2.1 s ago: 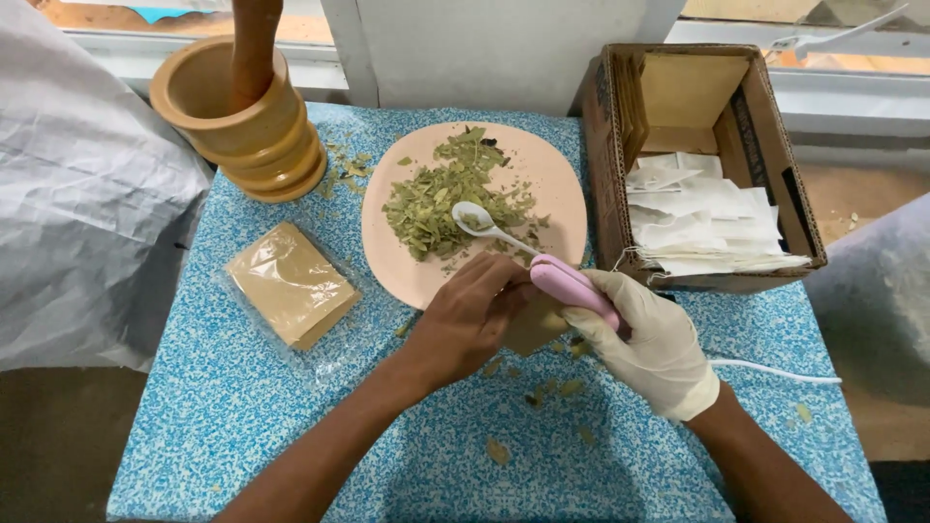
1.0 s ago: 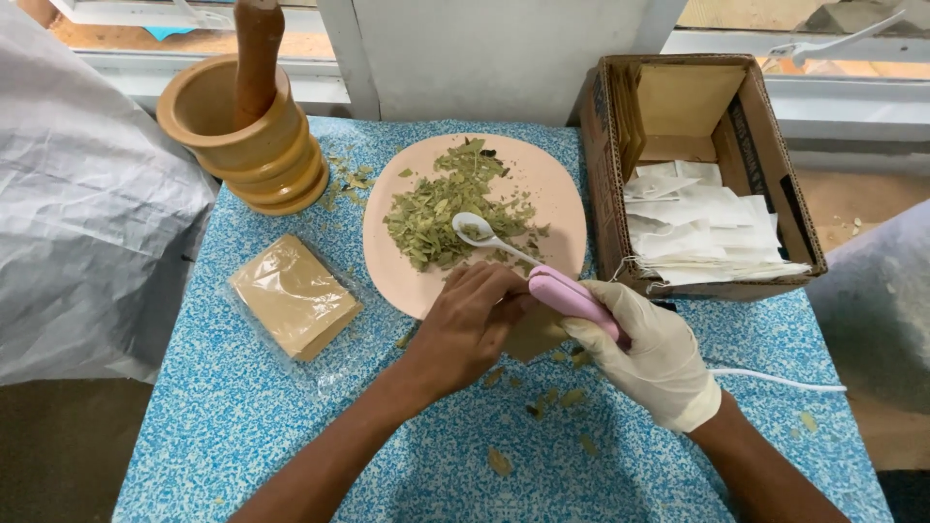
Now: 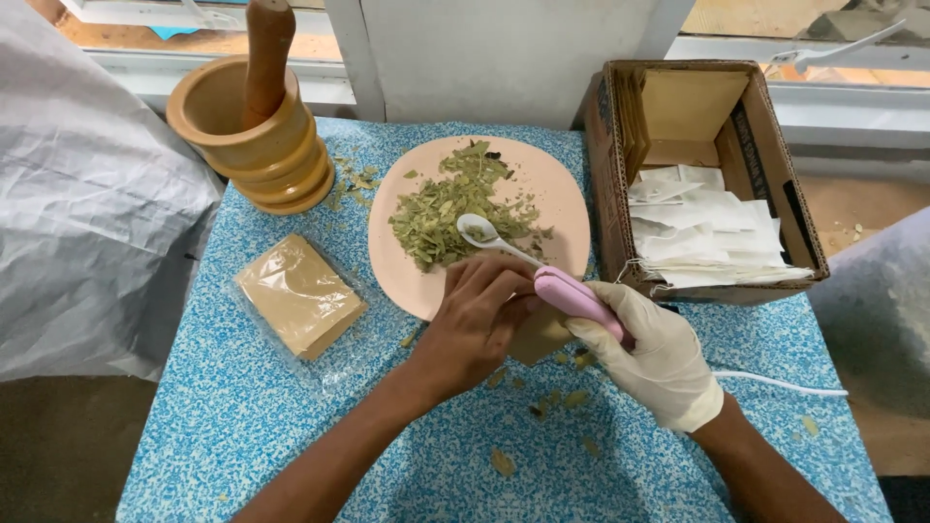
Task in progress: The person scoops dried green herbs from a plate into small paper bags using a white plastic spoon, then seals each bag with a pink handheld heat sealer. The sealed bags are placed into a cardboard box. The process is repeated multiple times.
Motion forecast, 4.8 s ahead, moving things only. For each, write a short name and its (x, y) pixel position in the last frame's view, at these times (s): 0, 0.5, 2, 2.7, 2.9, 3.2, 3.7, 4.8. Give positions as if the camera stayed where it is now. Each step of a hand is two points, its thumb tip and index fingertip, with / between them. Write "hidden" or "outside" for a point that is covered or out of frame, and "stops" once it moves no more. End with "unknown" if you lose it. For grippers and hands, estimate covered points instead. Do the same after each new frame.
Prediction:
pink heat sealer: (591, 305) (596, 300) (591, 309) (593, 306) (594, 305) (603, 299) (610, 296) (629, 281)
brown paper pouch: (538, 328) (541, 319) (538, 331) (538, 333) (539, 336) (542, 328) (548, 316) (558, 296)
left hand: (537, 300)/(532, 303) (542, 294)/(539, 295) (529, 300)/(538, 301) (533, 302)/(536, 309) (535, 296)/(528, 316) (535, 300)/(517, 321) (530, 303)/(515, 319) (528, 302)/(504, 310)
right hand: (564, 329)/(580, 290) (572, 324)/(586, 283) (574, 330)/(581, 294) (573, 330)/(581, 293) (569, 329)/(576, 291) (584, 319)/(594, 283) (594, 309)/(600, 278) (605, 294)/(621, 264)

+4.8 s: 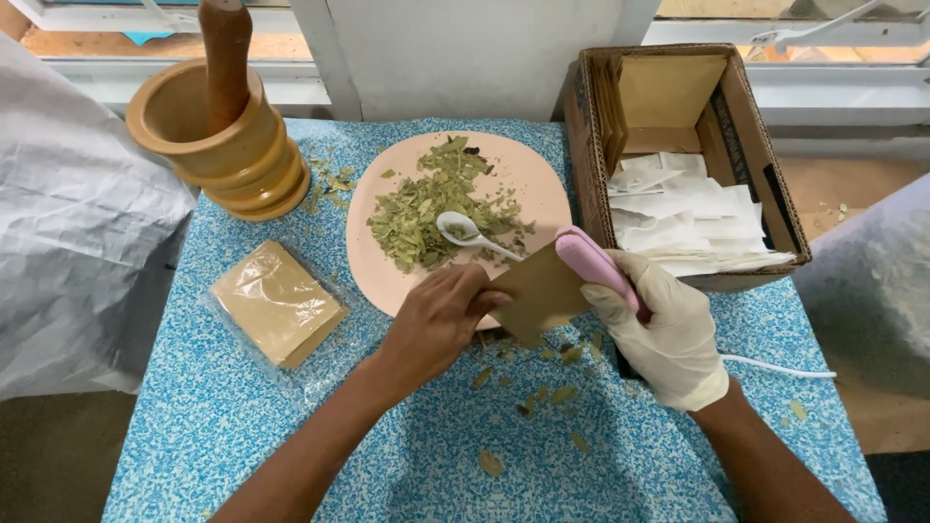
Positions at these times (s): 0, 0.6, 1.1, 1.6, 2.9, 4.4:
pink heat sealer: (607, 273) (617, 265) (611, 270) (599, 278) (570, 303) (568, 304)
brown paper pouch: (538, 292) (540, 283) (536, 282) (531, 296) (514, 322) (510, 328)
left hand: (508, 299)/(485, 308) (494, 281)/(487, 291) (491, 281)/(472, 291) (499, 287)/(491, 287) (530, 319)/(522, 311) (528, 322)/(524, 314)
right hand: (584, 288)/(599, 256) (593, 279)/(607, 245) (589, 284)/(603, 252) (578, 291)/(589, 260) (550, 321)/(558, 286) (548, 322)/(557, 287)

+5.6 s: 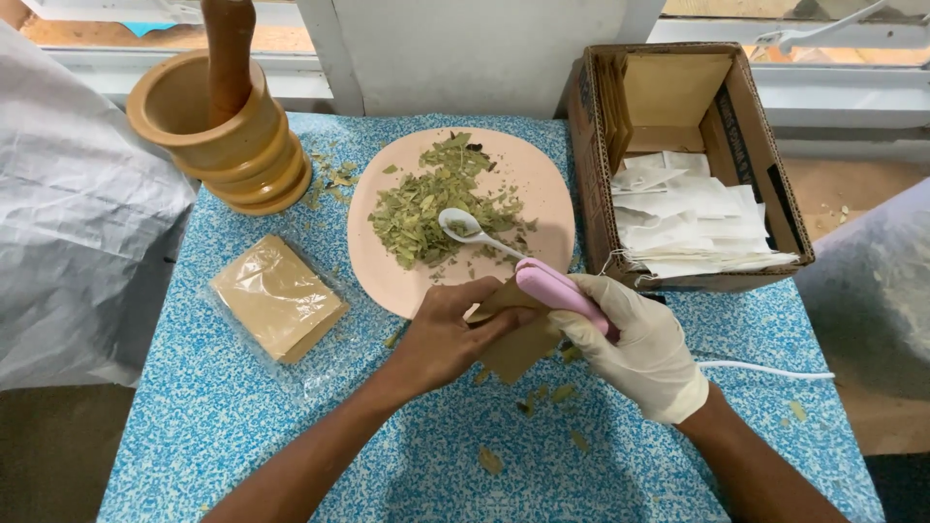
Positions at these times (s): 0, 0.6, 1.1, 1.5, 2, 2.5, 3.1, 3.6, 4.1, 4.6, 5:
pink heat sealer: (574, 299) (576, 299) (575, 299) (575, 299) (576, 298) (575, 299) (573, 300) (623, 287) (724, 364) (745, 357) (745, 354)
brown paper pouch: (514, 327) (516, 317) (516, 320) (516, 326) (517, 320) (516, 321) (514, 326) (515, 303) (511, 301) stops
left hand: (535, 312)/(517, 319) (535, 325)/(526, 320) (534, 311)/(525, 320) (533, 309)/(525, 311) (530, 323)/(522, 315) (533, 311)/(522, 320) (527, 308)/(527, 306) (509, 295)/(510, 283) (504, 291)/(512, 259) stops
right hand: (548, 318)/(559, 283) (552, 318)/(566, 281) (549, 317)/(560, 282) (549, 320)/(557, 284) (550, 316)/(562, 280) (547, 318)/(559, 286) (552, 321)/(555, 283) (593, 299)/(607, 218) (697, 384)/(694, 303) (712, 365)/(756, 314) (712, 375)/(765, 296)

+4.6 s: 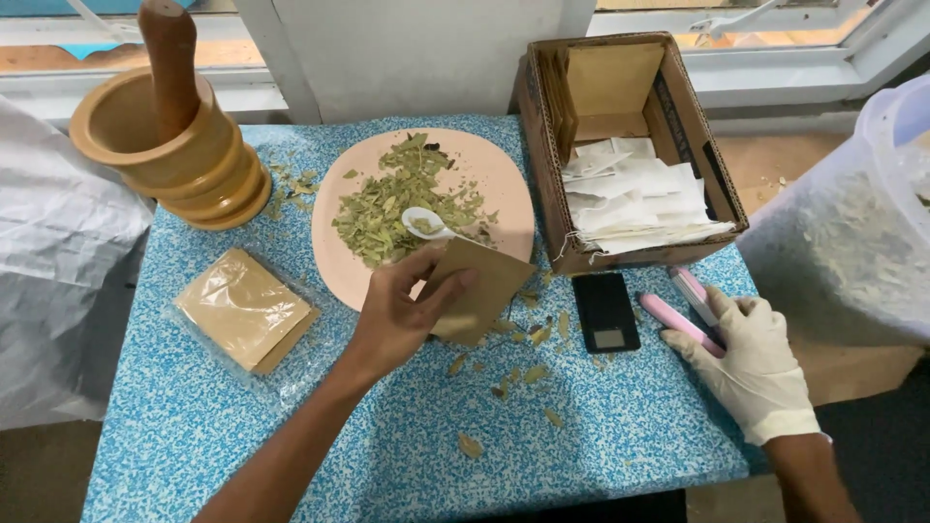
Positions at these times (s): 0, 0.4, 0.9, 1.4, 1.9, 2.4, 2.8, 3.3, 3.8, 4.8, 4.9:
pink heat sealer: (700, 323) (700, 320) (722, 329) stops
brown paper pouch: (474, 289) (471, 289) (480, 289) (476, 294) (484, 299) (482, 300) (497, 276) (622, 84) (633, 61) (616, 79) (616, 80)
left hand: (467, 280)/(472, 253) (464, 276)/(471, 247) (470, 283)/(473, 274) (478, 279)/(471, 282) (477, 280)/(472, 285) (478, 280)/(472, 294) (490, 254)/(477, 262) (590, 76)/(585, 88) (617, 41)/(606, 51) (581, 46)/(596, 53) (583, 48)/(599, 52)
right hand: (671, 333)/(708, 281) (673, 342)/(714, 265) (536, 315)/(555, 236) (483, 289)/(488, 263) (490, 293)/(496, 274) (494, 297)/(497, 281) (519, 270)/(524, 252) (648, 84)/outside (662, 36)/(649, 35) (653, 55)/(640, 47) (650, 55)/(642, 54)

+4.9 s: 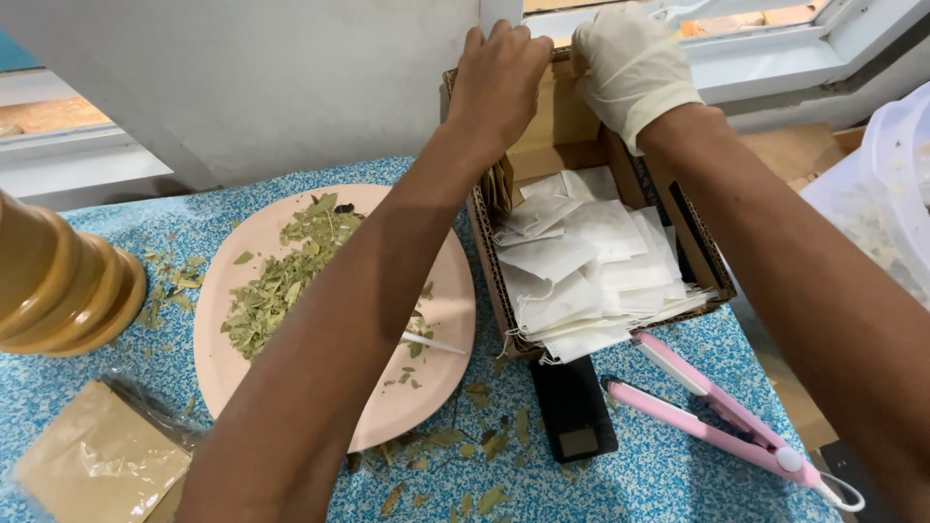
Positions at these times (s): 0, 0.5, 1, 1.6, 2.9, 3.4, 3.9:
white drawstring tea bag: hidden hidden hidden (575, 205) (362, 414) (367, 436) (380, 452)
left hand: (514, 68)/(533, 73) (588, 180)/(579, 171) (555, 213)/(541, 221) (571, 218)/(560, 202) (377, 402)/(367, 399) (382, 420)/(367, 417) (388, 430)/(383, 425)
right hand: (595, 68)/(587, 67) (607, 184)/(611, 190) (608, 218)/(587, 200) (589, 213)/(588, 209) (360, 407)/(358, 390) (407, 444)/(386, 419) (398, 460)/(376, 451)

